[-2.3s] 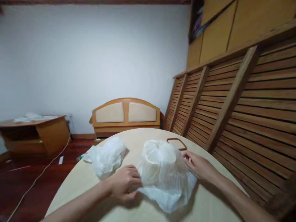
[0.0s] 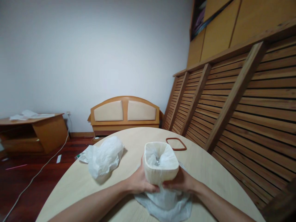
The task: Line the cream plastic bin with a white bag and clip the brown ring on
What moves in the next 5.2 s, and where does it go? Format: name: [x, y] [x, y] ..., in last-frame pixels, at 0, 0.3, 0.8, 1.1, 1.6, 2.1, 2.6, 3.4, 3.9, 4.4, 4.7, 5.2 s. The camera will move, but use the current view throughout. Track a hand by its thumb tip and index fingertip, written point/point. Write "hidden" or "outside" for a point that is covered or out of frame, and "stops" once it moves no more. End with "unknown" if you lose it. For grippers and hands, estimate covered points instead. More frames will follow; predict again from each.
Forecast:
cream plastic bin: [160, 169] [161, 170] [161, 170] [161, 172] [159, 176] [159, 176] [159, 176] [159, 176] [159, 176] [159, 160] [141, 125] [122, 133]
white plastic liner bag: [162, 179] [162, 180] [162, 178] [162, 180] [159, 184] [159, 184] [159, 184] [159, 184] [159, 184] [161, 174] [144, 131] [125, 135]
brown square ring: [176, 144] [176, 144] [175, 143] [171, 142] [159, 136] [160, 149] [160, 154] [157, 158] [158, 159] [156, 140] [134, 115] [115, 125]
right hand: [165, 188]/[160, 155] [182, 187]/[165, 166] [172, 150]/[178, 151] unknown

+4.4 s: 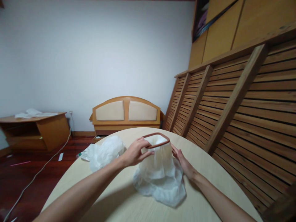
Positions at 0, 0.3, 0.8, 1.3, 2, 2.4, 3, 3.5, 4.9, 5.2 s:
cream plastic bin: [159, 159] [141, 124] [122, 132] [113, 135] [113, 135] [113, 135] [113, 135] [113, 135] [113, 135] [119, 134]
white plastic liner bag: [160, 172] [144, 131] [125, 135] [113, 138] [113, 138] [113, 138] [113, 138] [113, 138] [113, 138] [120, 137]
brown square ring: [155, 140] [135, 115] [117, 125] stops
left hand: [154, 153]/[151, 152] [139, 120]/[137, 121] [123, 130]/[122, 130] [138, 144]/[138, 135] [148, 165]/[150, 159] [148, 165]/[150, 159] [148, 165]/[149, 159] [148, 165]/[149, 159] [122, 127]/[123, 125] [122, 127]/[123, 127]
right hand: [179, 149]/[169, 144] [171, 155]/[171, 148] [165, 162]/[165, 156] [158, 164]/[162, 154] [155, 163]/[156, 154] unknown

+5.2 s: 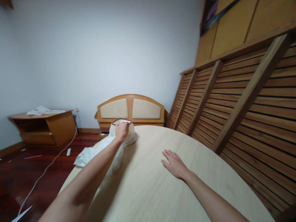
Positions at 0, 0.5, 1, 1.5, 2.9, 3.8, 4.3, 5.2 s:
cream plastic bin: [128, 131] [145, 137] [156, 152] [164, 171] [163, 175] stops
white plastic liner bag: [130, 134] [146, 142] [155, 158] [164, 181] [162, 185] stops
brown square ring: [121, 123] [141, 127] [154, 137] [162, 151] [163, 156] stops
left hand: [128, 125]/[129, 125] [142, 131]/[145, 130] [151, 147]/[156, 146] [155, 166]/[162, 166] [154, 142]/[156, 144] stops

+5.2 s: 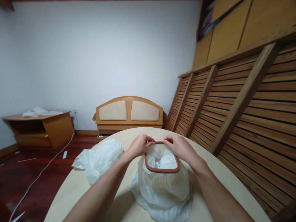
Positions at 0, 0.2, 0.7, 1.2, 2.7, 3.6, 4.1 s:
white plastic liner bag: [162, 184] [162, 184] [161, 188] [161, 188] [164, 178] stops
brown square ring: [162, 157] [162, 157] [161, 156] [161, 156] [164, 152] [164, 149] [165, 149]
right hand: [163, 140]/[162, 142] [161, 144]/[161, 148] [160, 169]/[159, 171] [162, 170]/[162, 175] [176, 145]/[177, 150] [159, 158]/[163, 164] [164, 160]/[168, 166]

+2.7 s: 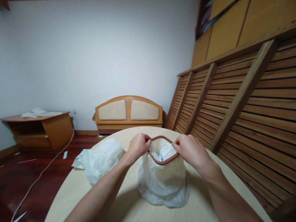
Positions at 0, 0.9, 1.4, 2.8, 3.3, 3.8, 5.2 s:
brown square ring: [164, 150] [163, 147] [164, 147] [164, 148] [164, 146] [163, 140] [180, 138]
left hand: [149, 140]/[151, 141] [149, 141]/[150, 141] [148, 142]/[150, 143] [149, 140]/[151, 141] [150, 138]/[150, 139] [147, 132]/[149, 134] [149, 142]/[152, 143]
right hand: [175, 143]/[176, 148] [158, 156]/[162, 162] [163, 158]/[167, 164] [171, 141]/[173, 145] [172, 139]/[173, 145] [174, 135]/[175, 140] [186, 133]/[187, 137]

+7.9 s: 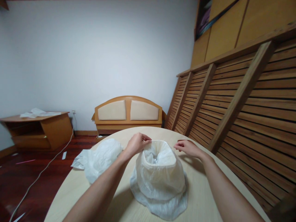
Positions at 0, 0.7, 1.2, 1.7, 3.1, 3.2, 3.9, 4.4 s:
white plastic liner bag: [159, 179] [159, 179] [159, 179] [160, 177] [162, 158] [162, 158] [160, 151] [161, 150]
left hand: [150, 142]/[151, 142] [145, 137]/[146, 140] [136, 160]/[141, 157] unknown
right hand: [173, 146]/[176, 150] [168, 147]/[164, 147] [179, 164]/[175, 165] [176, 155]/[177, 156] [183, 129]/[185, 131] [184, 128]/[185, 130] [180, 133]/[181, 127] [186, 133]/[184, 133]

